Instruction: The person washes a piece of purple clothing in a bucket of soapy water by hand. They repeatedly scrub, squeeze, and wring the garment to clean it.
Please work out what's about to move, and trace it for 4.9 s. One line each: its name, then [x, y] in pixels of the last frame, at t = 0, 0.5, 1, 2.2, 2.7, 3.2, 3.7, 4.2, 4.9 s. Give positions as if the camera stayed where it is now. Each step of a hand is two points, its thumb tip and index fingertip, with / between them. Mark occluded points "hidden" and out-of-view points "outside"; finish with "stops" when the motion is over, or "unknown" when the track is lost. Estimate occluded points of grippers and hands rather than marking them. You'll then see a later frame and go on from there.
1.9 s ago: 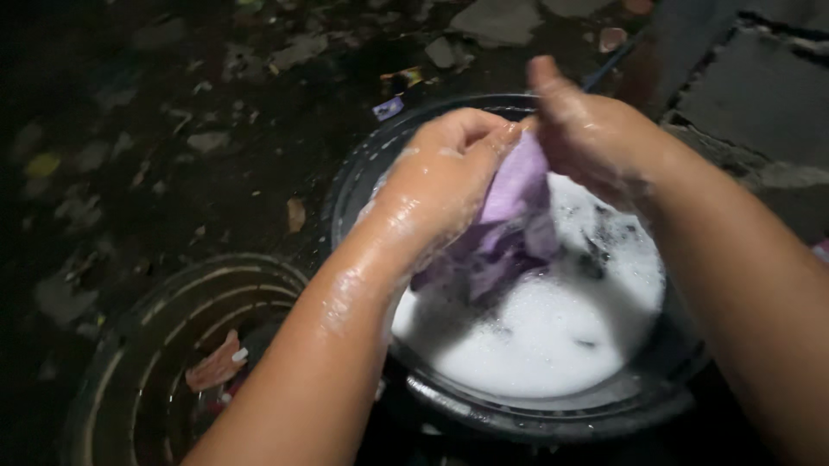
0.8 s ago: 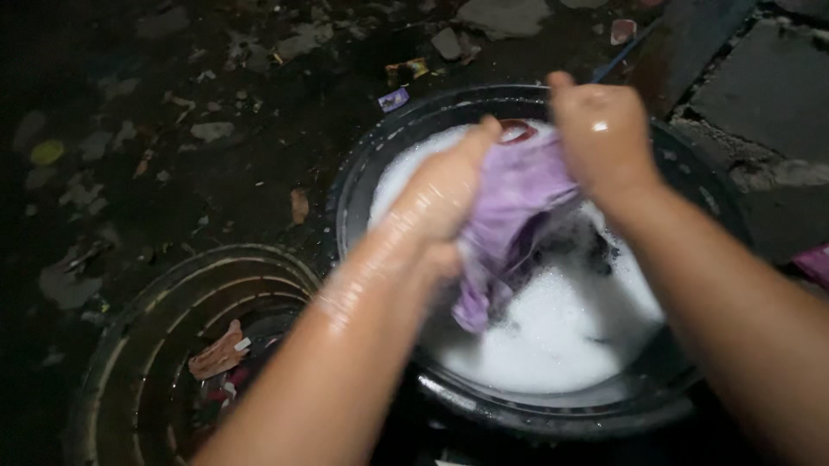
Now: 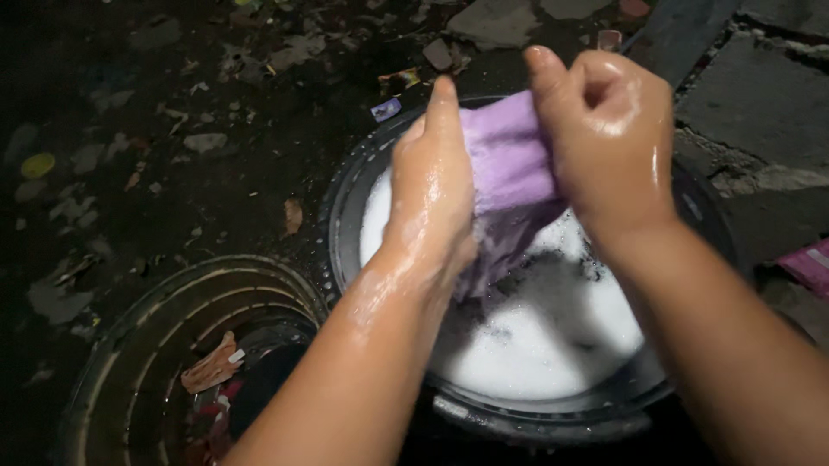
purple underwear: [509, 181] [487, 298] [477, 243] [490, 217] [515, 234] [513, 246] [508, 231] [503, 217] [487, 304]
left hand: [444, 90]/[491, 109] [478, 132]/[505, 149] [445, 169]/[456, 173] [464, 156]/[475, 157] [481, 157]/[492, 186] [502, 162]/[528, 165] [476, 138]/[515, 158] [486, 133]/[522, 142] [458, 159]/[496, 162]
right hand: [533, 54]/[562, 125] [436, 183]/[461, 217] [572, 191]/[551, 200] [498, 143]/[484, 183] [493, 138]/[514, 175] [464, 120]/[469, 161] [450, 134]/[452, 164] [490, 93]/[500, 142] [416, 158]/[445, 202]

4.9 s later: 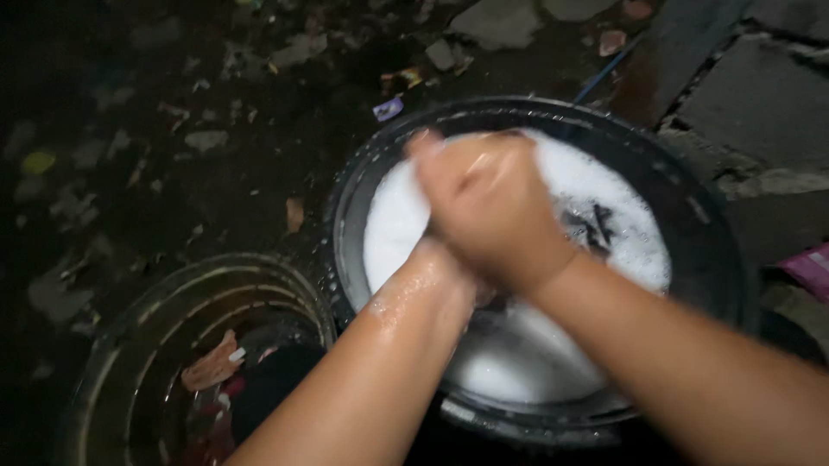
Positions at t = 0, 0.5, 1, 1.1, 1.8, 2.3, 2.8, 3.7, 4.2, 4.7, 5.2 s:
purple underwear: [492, 304] [513, 261] [529, 226] [522, 214] [515, 276] [496, 315] [487, 205] [515, 158] [518, 161] [514, 295] [470, 251]
left hand: [464, 159]/[502, 161] [489, 148]/[529, 165] [533, 151]/[547, 191] [518, 133]/[516, 180] [516, 178]/[545, 187] [467, 173]/[503, 178] [454, 120]/[491, 124] [418, 43]/[458, 85] [419, 54]/[467, 105] [510, 153]/[544, 162] [454, 177]/[455, 206]
right hand: [423, 157]/[451, 202] [476, 114]/[485, 137] [582, 55]/[579, 102] [561, 61]/[551, 98] [480, 108]/[475, 158] [440, 175]/[461, 191] [534, 60]/[495, 127] [626, 8]/[608, 67] [643, 13]/[619, 56] [465, 130]/[475, 159] [575, 203]/[562, 211]

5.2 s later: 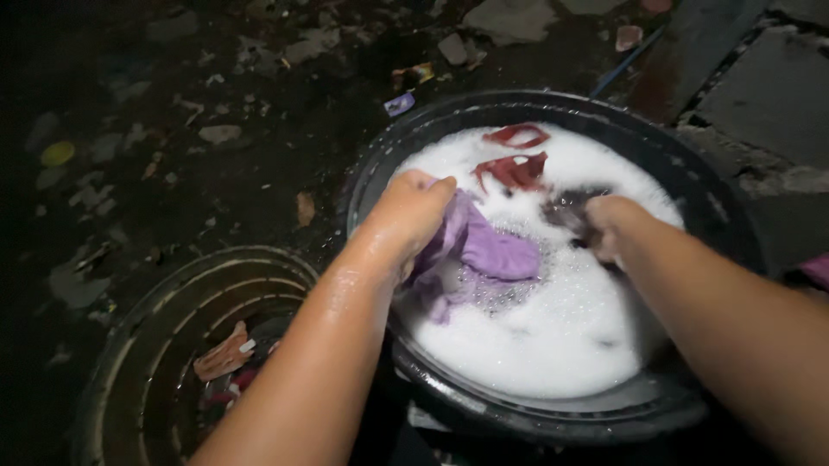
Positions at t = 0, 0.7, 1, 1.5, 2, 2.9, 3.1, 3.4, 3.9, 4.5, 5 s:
purple underwear: [473, 249] [528, 163] [482, 201] [510, 270] [493, 171] [504, 228] [515, 176] [529, 249] [540, 209] [498, 302] [523, 229]
left hand: [457, 174]/[458, 204] [485, 69]/[488, 124] [486, 104]/[535, 103] [475, 149]/[513, 155] [440, 77]/[475, 91] [478, 143]/[518, 159] [440, 114]/[496, 133] [529, 149]/[552, 157] [525, 101]/[559, 148] [506, 142]/[546, 160] [521, 137]/[543, 176]
right hand: [580, 201]/[566, 209] [581, 26]/[572, 83] [476, 97]/[467, 155] [451, 159]/[471, 183] [542, 70]/[498, 121] [497, 149]/[488, 147] [608, 50]/[577, 106] [497, 81]/[505, 142] [556, 96]/[525, 136] [447, 183]/[474, 211] [510, 102]/[501, 143]

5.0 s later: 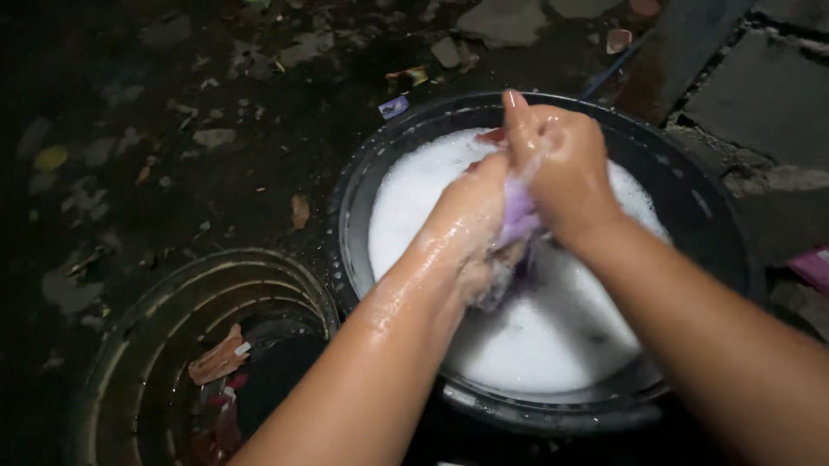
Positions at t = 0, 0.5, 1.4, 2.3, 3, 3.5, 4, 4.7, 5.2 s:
purple underwear: [516, 227] [579, 151] [532, 252] [519, 219] [515, 286] [526, 198] [527, 203] [537, 239] [522, 208]
left hand: [513, 136]/[535, 174] [502, 91]/[523, 148] [541, 150]/[550, 182] [508, 101]/[530, 143] [526, 140]/[555, 149] [522, 117]/[546, 160] [488, 90]/[491, 139] [530, 149]/[555, 161] [532, 103]/[515, 132]
right hand: [502, 100]/[494, 141] [602, 9]/[588, 37] [506, 79]/[514, 125] [522, 97]/[519, 133] [449, 130]/[476, 175] [498, 28]/[469, 95] [520, 85]/[505, 126] [502, 65]/[509, 129] [552, 66]/[498, 108]

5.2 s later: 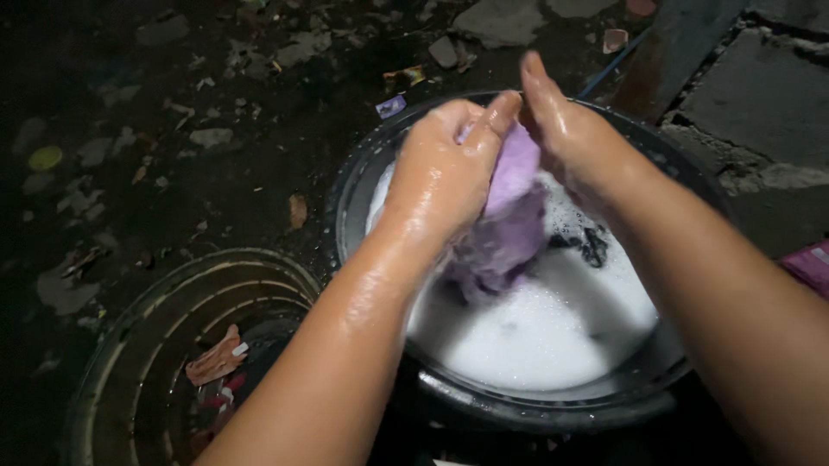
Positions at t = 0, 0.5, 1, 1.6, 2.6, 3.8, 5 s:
purple underwear: [508, 207] [496, 246] [483, 288] [476, 172] hidden [504, 250] [506, 198]
left hand: [513, 103]/[499, 132] [441, 100]/[480, 112] [475, 149]/[488, 171] [353, 46]/[422, 87] [484, 139]/[512, 153] [502, 126]/[527, 135] [423, 30]/[440, 78]
right hand: [533, 66]/[482, 109] [429, 155]/[431, 191] [405, 162]/[427, 192] [594, 40]/[539, 100] [422, 159]/[426, 181] [450, 111]/[463, 137] [571, 49]/[556, 105]

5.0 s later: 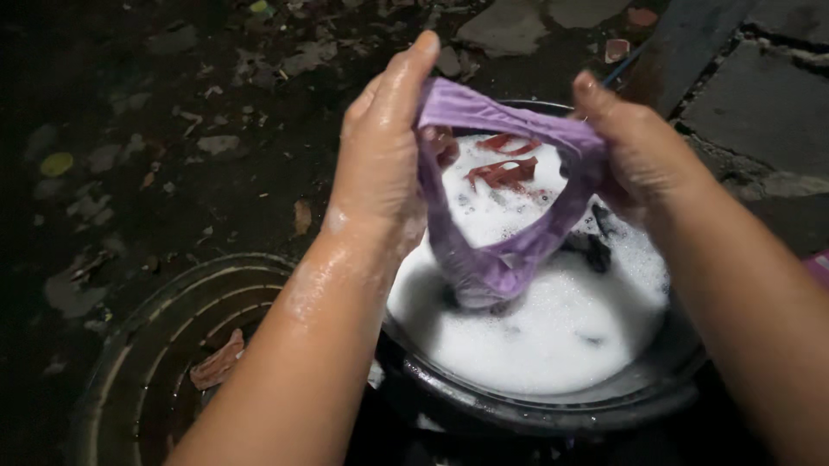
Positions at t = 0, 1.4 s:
left hand: [434, 44]/[449, 89] [458, 113]/[498, 129]
right hand: [578, 63]/[563, 117] [583, 33]/[529, 104]

